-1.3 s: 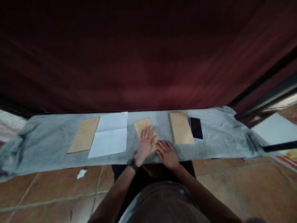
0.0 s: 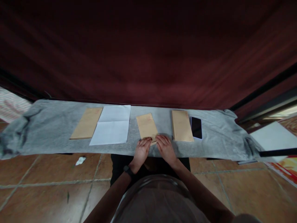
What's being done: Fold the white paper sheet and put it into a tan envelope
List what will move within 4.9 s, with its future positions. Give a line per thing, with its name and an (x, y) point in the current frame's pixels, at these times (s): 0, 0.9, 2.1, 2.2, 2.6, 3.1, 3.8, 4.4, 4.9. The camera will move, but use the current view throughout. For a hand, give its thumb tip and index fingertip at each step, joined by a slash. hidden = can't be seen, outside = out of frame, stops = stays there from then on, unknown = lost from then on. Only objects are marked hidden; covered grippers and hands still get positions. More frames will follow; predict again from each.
tan envelope: (148, 128) (149, 128) (161, 130) (160, 131) (159, 132) (165, 124) (185, 126) (182, 126) (182, 126)
left hand: (150, 144)/(153, 141) (146, 152)/(150, 145) (162, 142)/(164, 134) (162, 143)/(164, 136) (161, 128)/(162, 122) (155, 124)/(152, 116) (129, 137)/(125, 129) (105, 127)/(99, 123) unknown
right hand: (157, 144)/(154, 139) (153, 156)/(152, 145) (163, 142)/(162, 146) (161, 145)/(159, 147) (160, 145)/(160, 148) (166, 141)/(164, 145) (182, 140)/(181, 142) (155, 143)/(155, 143) (132, 130)/(133, 131)

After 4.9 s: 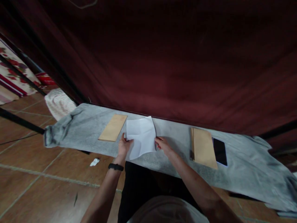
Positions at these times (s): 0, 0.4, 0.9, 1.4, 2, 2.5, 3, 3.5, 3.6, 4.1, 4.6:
white paper sheet: (141, 136) (149, 141) (164, 117) (164, 153) (164, 151) (164, 151) (163, 142) (162, 140) stops
right hand: (154, 140)/(155, 142) (164, 135)/(162, 135) (181, 121)/(180, 120) (181, 167)/(173, 158) (182, 169)/(173, 162) (179, 167)/(175, 163) (176, 147)/(177, 148) (175, 139)/(177, 138) (175, 139)/(177, 136) (164, 144)/(165, 137) (165, 141)/(165, 136)

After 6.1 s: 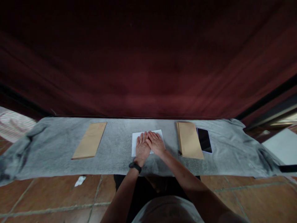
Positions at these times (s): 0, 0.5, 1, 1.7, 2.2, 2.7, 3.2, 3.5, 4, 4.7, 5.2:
white paper sheet: (148, 142) (147, 143) (151, 145) (153, 152) (154, 153) (154, 154) (153, 154) (152, 149) (151, 146) stops
left hand: (148, 143)/(149, 135) (138, 145)/(134, 137) (136, 149)/(134, 140) (152, 171)/(157, 161) (149, 170)/(158, 166) (148, 175)/(156, 167) (144, 172)/(149, 167) (143, 166)/(145, 165) (141, 150)/(141, 151) (141, 142)/(139, 143) (142, 143)/(140, 143)
right hand: (148, 140)/(147, 133) (156, 138)/(157, 131) (160, 134)/(159, 135) (168, 154)/(165, 150) (144, 152)/(139, 149) (164, 154)/(155, 152) (170, 170)/(163, 165) (166, 159)/(164, 159) (162, 146)/(163, 147) (160, 139)/(162, 140) (149, 157)/(147, 148)

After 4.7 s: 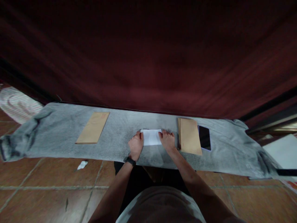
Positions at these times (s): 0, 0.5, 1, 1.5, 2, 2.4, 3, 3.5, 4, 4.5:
white paper sheet: (151, 137) (152, 137) (151, 137) (151, 137) (151, 138) (151, 138) (152, 137) (151, 137) (156, 140) (155, 142)
left hand: (142, 134)/(140, 135) (142, 135)/(140, 135) (150, 143)/(149, 135) (152, 153)/(151, 143) (148, 153)/(148, 144) (148, 140)/(145, 131) (148, 142)/(146, 134) (144, 146)/(150, 142) (143, 133)/(143, 131) (147, 138)/(145, 132)
right hand: (160, 133)/(163, 134) (149, 149)/(147, 140) (151, 148)/(148, 140) (155, 148)/(155, 139) (152, 149)/(152, 141) (153, 148)/(153, 140) (159, 140)/(160, 132) (157, 144)/(157, 137) (164, 131)/(165, 135) (164, 136)/(165, 130)

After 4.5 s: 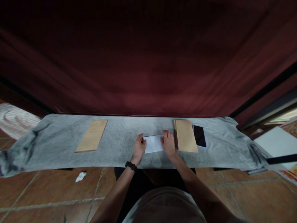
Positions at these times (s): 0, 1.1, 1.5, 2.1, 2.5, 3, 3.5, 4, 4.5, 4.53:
left hand: (145, 141)/(143, 135) (153, 147)/(148, 139) (154, 147)/(152, 139) (154, 149)/(153, 140) (153, 148)/(149, 140) (156, 161)/(153, 151) (157, 160)/(153, 151) (160, 155)/(156, 147) (155, 146)/(152, 138) (155, 146)/(151, 138)
right hand: (162, 138)/(162, 132) (160, 145)/(162, 137) (160, 145)/(161, 137) (157, 145)/(156, 138) (158, 146)/(159, 138) (153, 147)/(152, 141) (149, 146)/(148, 139) (160, 146)/(160, 138) stops

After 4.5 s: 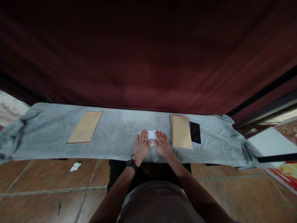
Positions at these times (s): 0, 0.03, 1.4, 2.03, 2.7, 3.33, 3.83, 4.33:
white paper sheet: (151, 138) (151, 138) (150, 133) (149, 141) (149, 142) (147, 143) stops
left hand: (150, 141)/(147, 133) (150, 141)/(147, 133) (139, 138)/(143, 137) (150, 146)/(150, 138) (148, 148)/(145, 138) (143, 149)/(142, 140) (97, 133)/(92, 128) unknown
right hand: (155, 141)/(156, 133) (155, 141)/(156, 133) (161, 138)/(157, 137) (154, 147)/(151, 140) (154, 145)/(154, 136) (148, 147)/(146, 139) (146, 149)/(146, 139) (146, 149)/(146, 139)

